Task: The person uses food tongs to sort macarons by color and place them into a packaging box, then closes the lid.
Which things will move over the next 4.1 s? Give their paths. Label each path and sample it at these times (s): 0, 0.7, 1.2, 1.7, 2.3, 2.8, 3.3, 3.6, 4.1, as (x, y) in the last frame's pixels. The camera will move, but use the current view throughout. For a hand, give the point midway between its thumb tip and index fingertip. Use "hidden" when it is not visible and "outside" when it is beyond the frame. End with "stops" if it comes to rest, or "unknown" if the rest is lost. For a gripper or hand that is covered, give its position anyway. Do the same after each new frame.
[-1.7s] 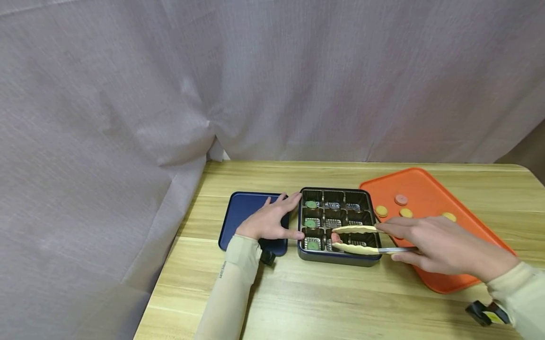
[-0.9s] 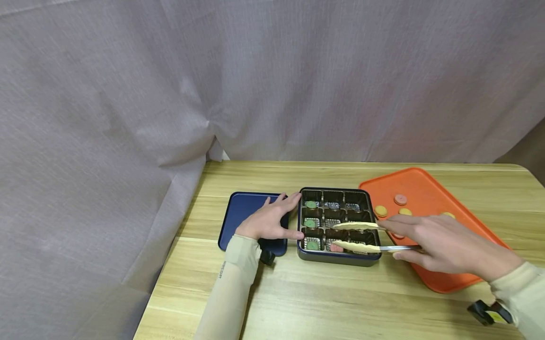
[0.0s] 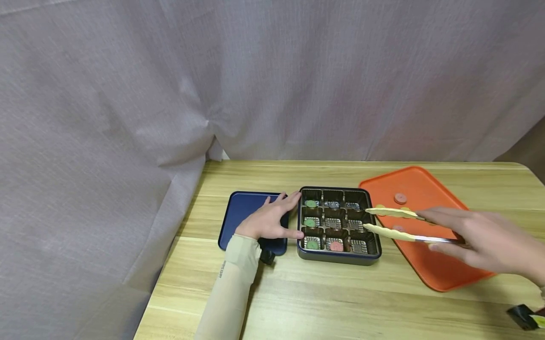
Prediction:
yellow-tipped metal food tongs: (415, 228) (443, 234) (448, 239) (447, 240) (445, 242) (445, 240) (439, 231) (437, 228) hidden
pink macaron: (398, 229) (398, 229) (398, 229) (398, 229) (399, 230) (399, 229) (393, 221) (390, 219) hidden
right hand: (428, 231) (454, 237) (460, 242) (457, 242) (453, 245) (455, 243) (452, 235) (451, 232) unknown

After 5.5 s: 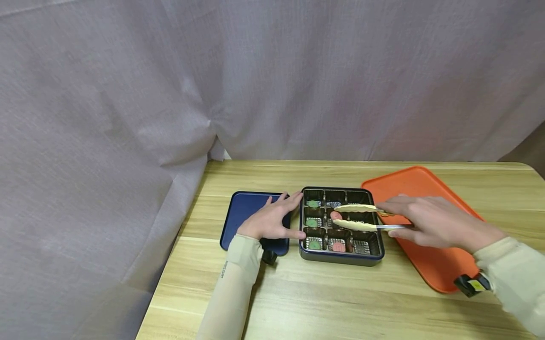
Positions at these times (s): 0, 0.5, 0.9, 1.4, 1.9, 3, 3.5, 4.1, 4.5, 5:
yellow-tipped metal food tongs: (377, 218) (377, 218) (380, 218) (397, 210) (411, 206) (443, 206) (442, 205) stops
right hand: (390, 220) (390, 219) (394, 219) (410, 213) (424, 209) (456, 209) stops

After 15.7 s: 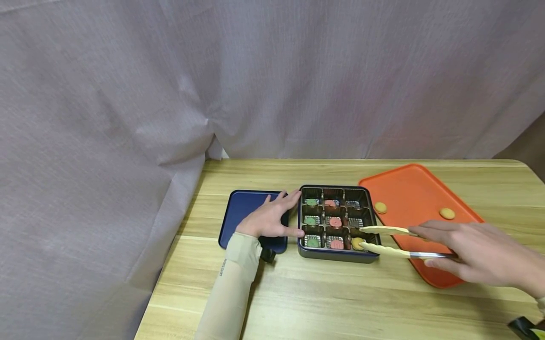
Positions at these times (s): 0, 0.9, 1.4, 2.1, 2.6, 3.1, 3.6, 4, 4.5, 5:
yellow-tipped metal food tongs: (410, 243) (427, 226) (434, 217) (424, 217) (421, 216) (420, 217) (422, 217) (424, 214) (423, 212) (410, 218)
yellow macaron: (381, 208) (381, 208) (381, 208) (381, 208) (382, 206) (382, 206) (383, 207) (384, 204) (381, 202) (366, 209)
right hand: (421, 244) (440, 231) (447, 223) (434, 218) (431, 217) (430, 217) (432, 218) (435, 216) (435, 215) (422, 222)

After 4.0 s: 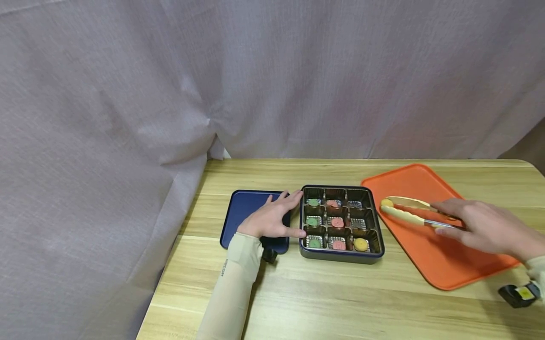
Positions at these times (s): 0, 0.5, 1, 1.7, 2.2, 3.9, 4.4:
yellow-tipped metal food tongs: (427, 214) (426, 212) (413, 219) (407, 222) (411, 219) (501, 230) (506, 234)
yellow macaron: (387, 204) (383, 202) (368, 210) (359, 222) stops
right hand: (439, 217) (438, 216) (425, 223) (420, 225) (425, 224) (510, 231) (515, 236)

